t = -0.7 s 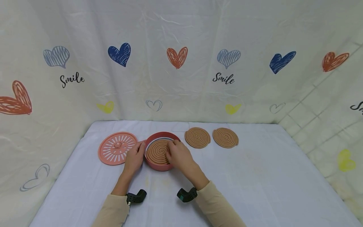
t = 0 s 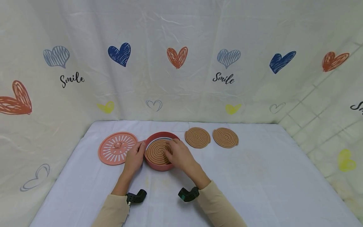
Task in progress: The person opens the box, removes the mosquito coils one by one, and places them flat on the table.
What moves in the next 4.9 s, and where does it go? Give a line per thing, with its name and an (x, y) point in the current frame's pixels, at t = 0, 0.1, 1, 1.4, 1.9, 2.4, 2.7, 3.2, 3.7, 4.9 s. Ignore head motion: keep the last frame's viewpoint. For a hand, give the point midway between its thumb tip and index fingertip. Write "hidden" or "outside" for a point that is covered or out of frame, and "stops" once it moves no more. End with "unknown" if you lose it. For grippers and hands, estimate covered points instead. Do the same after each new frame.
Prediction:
tan spiral mosquito coil: (159, 151) (159, 151) (160, 150) (159, 150) (159, 150) (159, 149) (161, 148) (162, 148) (162, 146) (165, 145)
right hand: (169, 148) (169, 148) (173, 143) (170, 146) (169, 147) (170, 146) (171, 145) (173, 144) (174, 143) (176, 141)

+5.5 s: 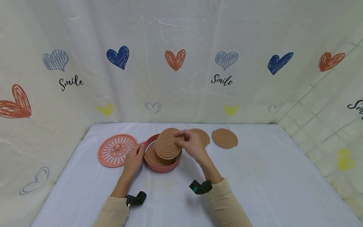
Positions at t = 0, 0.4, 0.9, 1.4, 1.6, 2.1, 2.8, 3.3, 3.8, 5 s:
tan spiral mosquito coil: (169, 143) (171, 141) (174, 139) (177, 137) (179, 137) (183, 134) (193, 130) (199, 129) (212, 129) (226, 127)
right hand: (179, 138) (182, 136) (186, 134) (189, 132) (191, 132) (196, 129) (206, 126) (213, 125) (225, 124) (241, 123)

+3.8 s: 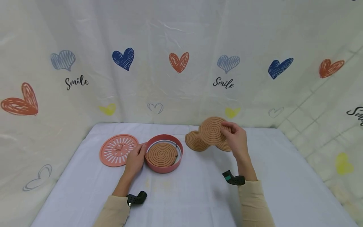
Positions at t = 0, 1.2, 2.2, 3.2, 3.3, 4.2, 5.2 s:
tan spiral mosquito coil: (213, 131) (227, 130) (239, 132) (248, 137) (249, 137) (252, 140) (254, 141)
right hand: (227, 126) (242, 125) (252, 129) (261, 135) (262, 135) (264, 138) (267, 143)

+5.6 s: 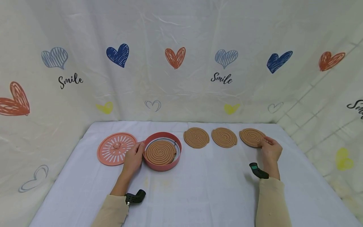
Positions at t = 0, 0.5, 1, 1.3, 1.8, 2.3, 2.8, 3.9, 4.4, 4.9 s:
right hand: (267, 139) (270, 138) (270, 135) (269, 133) (268, 133) (265, 132) (263, 130) (259, 123) (259, 122) (254, 120)

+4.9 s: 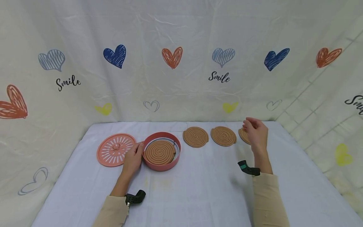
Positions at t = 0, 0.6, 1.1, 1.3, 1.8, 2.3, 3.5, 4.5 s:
right hand: (252, 118) (245, 118) (239, 119) (238, 119) (233, 120) (228, 121) (214, 124) (200, 123)

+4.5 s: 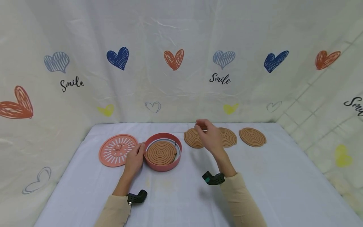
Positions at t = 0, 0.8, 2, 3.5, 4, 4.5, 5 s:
right hand: (200, 124) (187, 125) (175, 134) (170, 143) (169, 148) stops

